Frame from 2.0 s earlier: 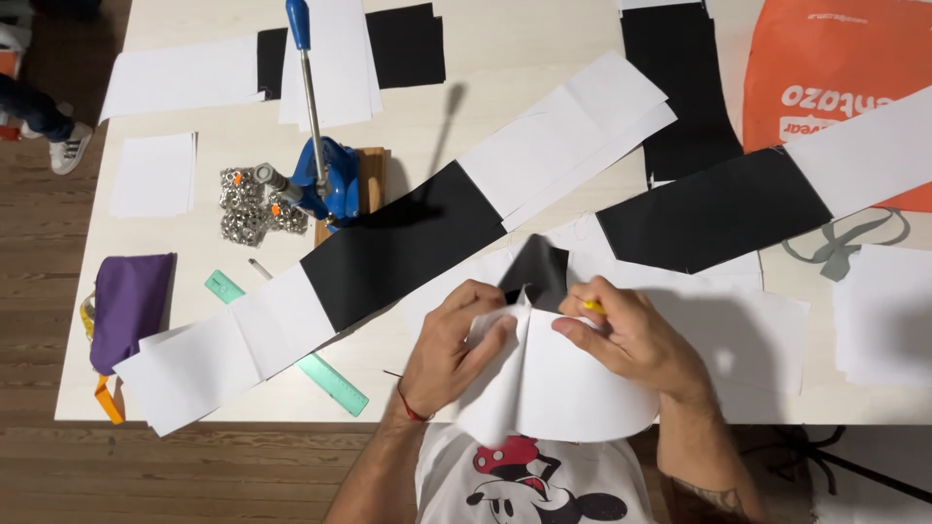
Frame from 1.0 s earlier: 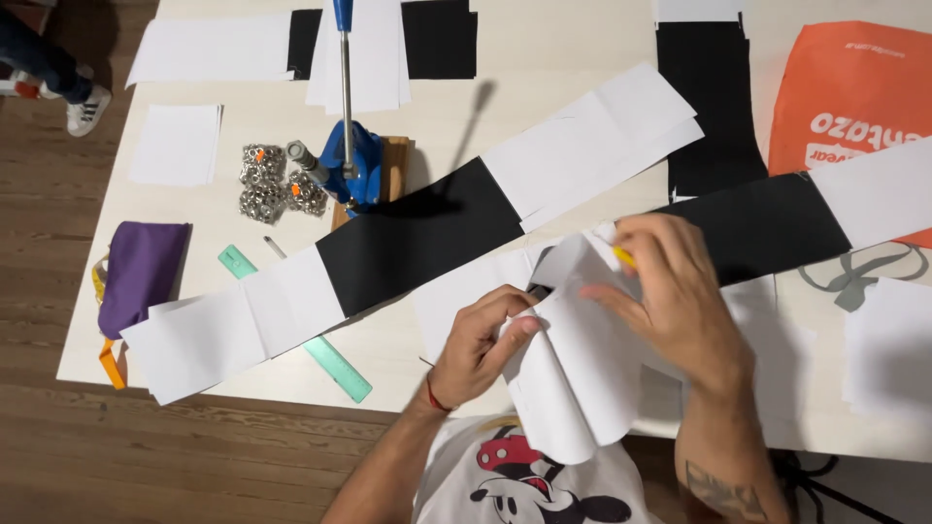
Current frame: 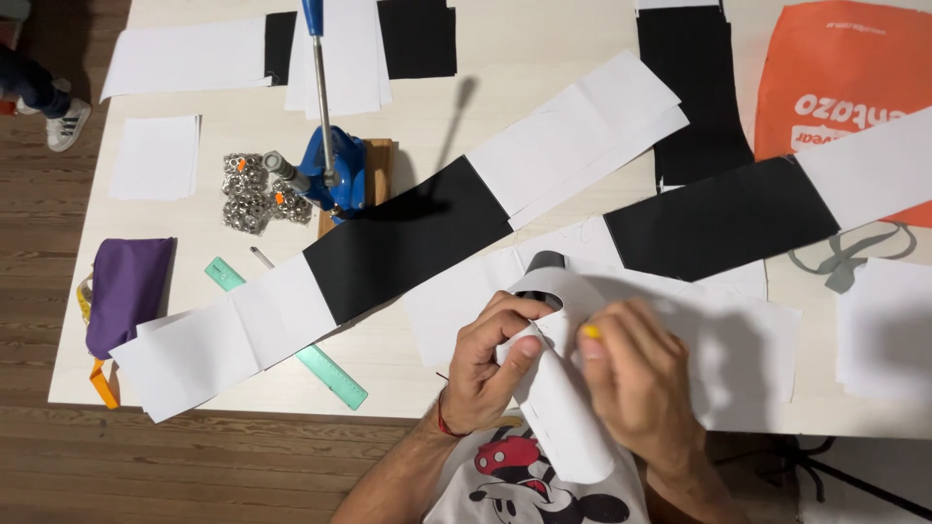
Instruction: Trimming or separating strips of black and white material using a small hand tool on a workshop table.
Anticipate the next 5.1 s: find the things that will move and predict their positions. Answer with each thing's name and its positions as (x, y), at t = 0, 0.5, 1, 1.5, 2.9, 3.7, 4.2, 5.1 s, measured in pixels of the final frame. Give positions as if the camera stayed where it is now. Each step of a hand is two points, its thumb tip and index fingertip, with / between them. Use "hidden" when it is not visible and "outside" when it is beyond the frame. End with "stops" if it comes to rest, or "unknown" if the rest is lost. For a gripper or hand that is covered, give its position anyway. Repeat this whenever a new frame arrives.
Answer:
yellow-handled seam ripper: (590, 332) (614, 313) (573, 318) (587, 326) (570, 345) (596, 316) (569, 360) (550, 347)
sewn black and white fabric strip: (556, 361) (528, 377) (525, 385) (527, 362) (539, 376) (551, 383) (541, 365) (531, 371)
left hand: (534, 342)/(543, 347) (506, 350)/(503, 347) (502, 368)/(505, 360) (500, 326)/(508, 322) (524, 349)/(524, 355) (532, 357)/(520, 359) (523, 332)/(527, 323) (528, 337)/(525, 338)
right hand: (590, 336)/(598, 350) (568, 337)/(610, 329) (546, 349)/(549, 332) (584, 338)/(589, 324) (575, 346)/(583, 360) (553, 343)/(591, 335) (559, 364)/(593, 369) (543, 344)/(585, 374)

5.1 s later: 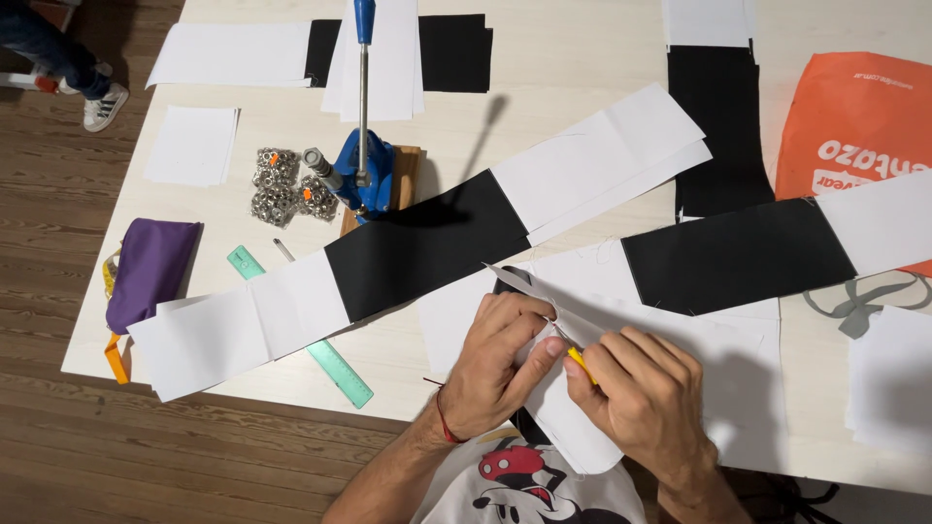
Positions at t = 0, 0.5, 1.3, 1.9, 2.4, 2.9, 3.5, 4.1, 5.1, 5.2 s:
yellow-handled seam ripper: (575, 355) (604, 311) (621, 312) (582, 359) (581, 359) (574, 346) (612, 310) (591, 347) (571, 350) (571, 348)
sewn black and white fabric strip: (556, 376) (566, 394) (569, 374) (565, 362) (562, 362) (558, 372) (559, 367) (558, 360) (553, 370) (553, 371)
left hand: (557, 342)/(551, 344) (554, 351)/(552, 355) (546, 337)/(543, 343) (556, 337)/(549, 337) (553, 335)/(549, 336) (558, 343)/(547, 345) (542, 341)/(524, 350) (539, 323)/(531, 326) (554, 339)/(537, 343) (554, 341)/(537, 345)
right hand: (569, 351)/(607, 385) (576, 346)/(602, 338) (586, 342)/(616, 327) (574, 356)/(608, 379) (572, 358)/(604, 379) (572, 350)/(596, 370) (572, 335)/(612, 337) (587, 353)/(606, 341) (563, 352)/(597, 368) (561, 350)/(596, 365)

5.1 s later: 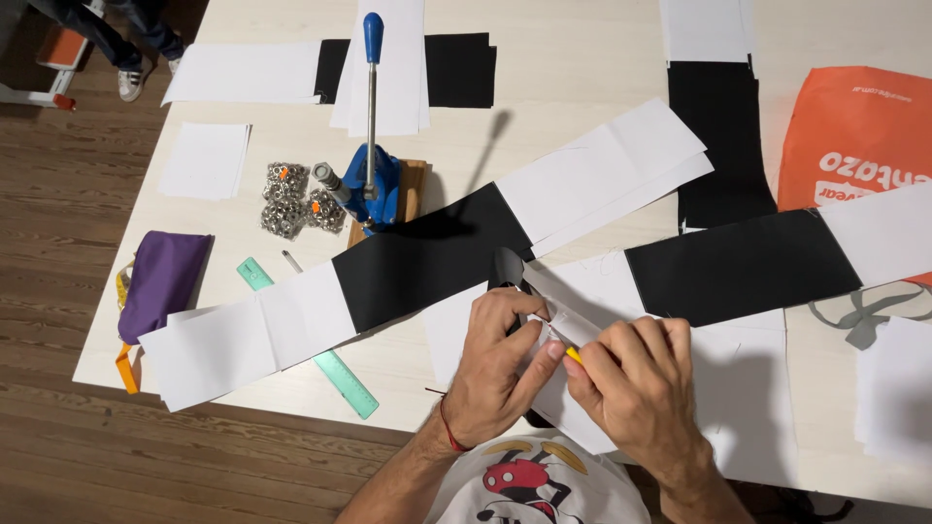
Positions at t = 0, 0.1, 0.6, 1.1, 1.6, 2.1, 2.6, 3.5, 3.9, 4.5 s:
yellow-handled seam ripper: (572, 354) (572, 352) (598, 305) (576, 326) (600, 329) (562, 347) (567, 360) (572, 373) (571, 371) (581, 350)
sewn black and white fabric strip: (555, 373) (555, 374) (557, 395) (539, 384) (544, 366) (539, 382) (540, 386) (556, 383) (556, 380) (564, 381)
left hand: (555, 342)/(539, 347) (555, 343)/(539, 349) (554, 364)/(543, 371) (521, 368)/(511, 373) (518, 324)/(512, 332) (541, 338)/(528, 351) (521, 346)/(520, 344) (542, 349)/(529, 357) (548, 352)/(532, 360) (554, 346)/(547, 356)
right hand: (564, 355)/(598, 372) (563, 354)/(597, 369) (575, 346)/(604, 335) (549, 345)/(581, 342) (592, 340)/(600, 328) (565, 348)/(592, 375) (562, 368)/(599, 385) (567, 377)/(603, 396) (567, 373)/(604, 398) (583, 355)/(600, 371)

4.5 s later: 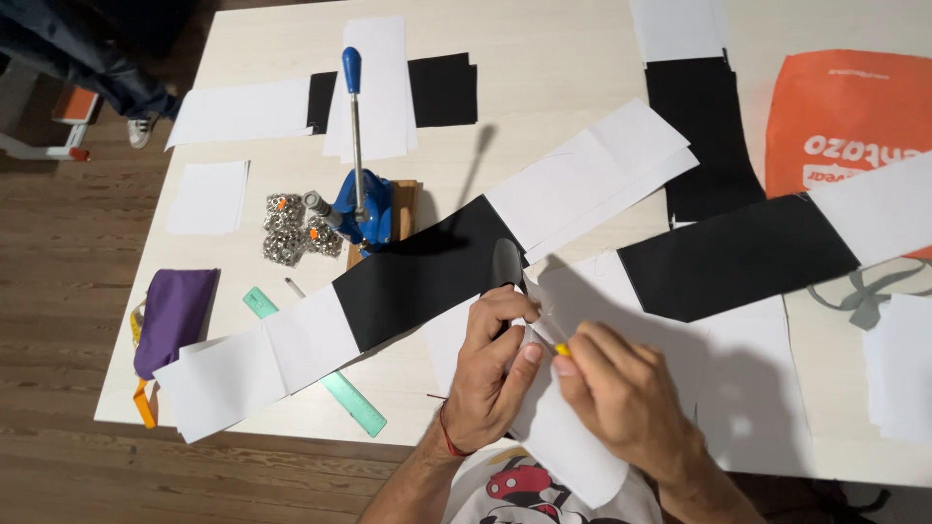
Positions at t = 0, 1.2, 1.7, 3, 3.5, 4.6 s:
yellow-handled seam ripper: (562, 351) (575, 368) (566, 361) (631, 305) (574, 355) (606, 318)
sewn black and white fabric strip: (545, 381) (546, 371) (543, 376) (567, 384) (548, 382) (564, 387)
left hand: (530, 348)/(529, 359) (524, 330)/(519, 335) (529, 337)/(525, 341) (536, 350)/(534, 361) (522, 345)/(529, 351) (546, 366)/(545, 374)
right hand: (564, 355)/(584, 370) (564, 370)/(597, 358) (557, 357)/(591, 369) (581, 335)/(626, 331) (565, 364)/(597, 362) (589, 337)/(578, 316)

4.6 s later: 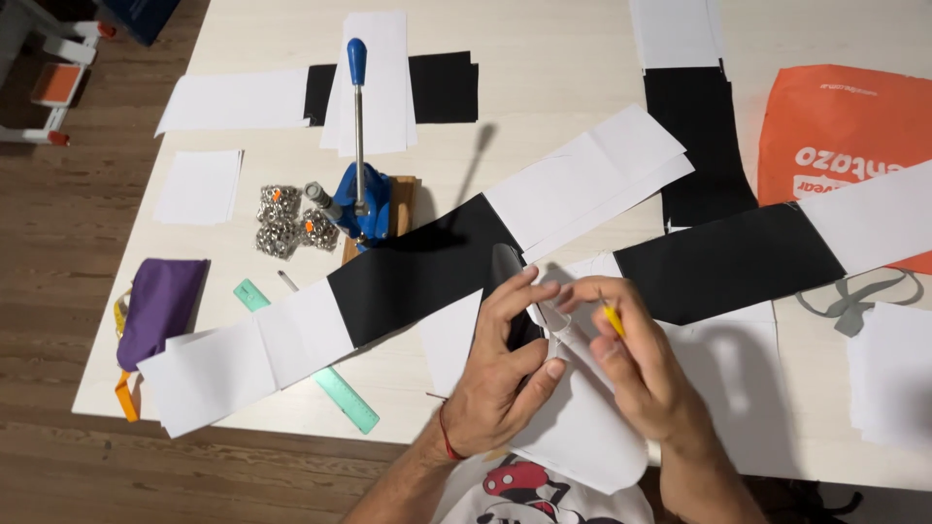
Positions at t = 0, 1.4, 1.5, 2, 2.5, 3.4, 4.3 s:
yellow-handled seam ripper: (613, 319) (584, 359) (573, 364) (571, 357) (564, 357) (574, 330) (676, 344)
sewn black and white fabric strip: (572, 386) (550, 371) (546, 374) (548, 374) (545, 389) (560, 384) (544, 354)
left hand: (557, 365)/(552, 373) (527, 329)/(522, 335) (530, 331)/(525, 338) (536, 331)/(527, 343) (542, 330)/(536, 342) (558, 339)/(554, 340) (479, 298)/(491, 304)
right hand: (596, 337)/(584, 316) (582, 366)/(602, 360) (567, 364)/(597, 374) (562, 357)/(598, 374) (566, 344)/(583, 363) (567, 334)/(582, 344) (631, 354)/(650, 337)

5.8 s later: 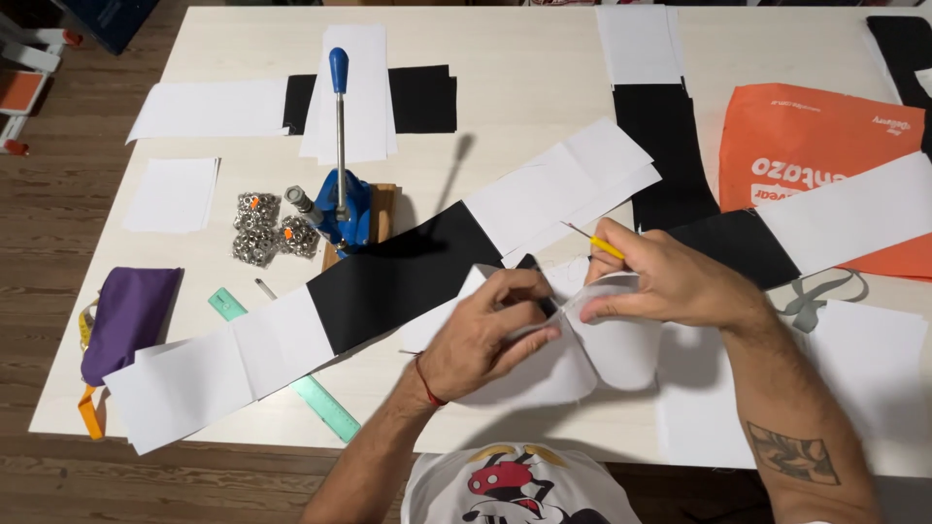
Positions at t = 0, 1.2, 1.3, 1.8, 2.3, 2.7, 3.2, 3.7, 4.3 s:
yellow-handled seam ripper: (604, 246) (560, 325) (559, 317) (625, 288) (600, 260) (571, 356) (548, 354) stops
sewn black and white fabric strip: (565, 335) (538, 357) (537, 359) (537, 363) (555, 353) (529, 348) (535, 347) (537, 346) (548, 337)
left hand: (553, 328)/(539, 321) (537, 323)/(531, 330) (540, 328)/(534, 332) (514, 315)/(512, 324) (540, 355)/(528, 359) (498, 330)/(518, 335) (509, 339)/(525, 355) (511, 341)/(517, 363) (520, 352)/(512, 369)
right hand: (582, 311)/(620, 272) (559, 319)/(586, 345) (554, 316)/(584, 339) (572, 305)/(618, 315) (549, 303)/(593, 285) (574, 352)/(595, 352) (541, 352)/(581, 379) (542, 356)/(581, 383) (549, 355)/(581, 381)

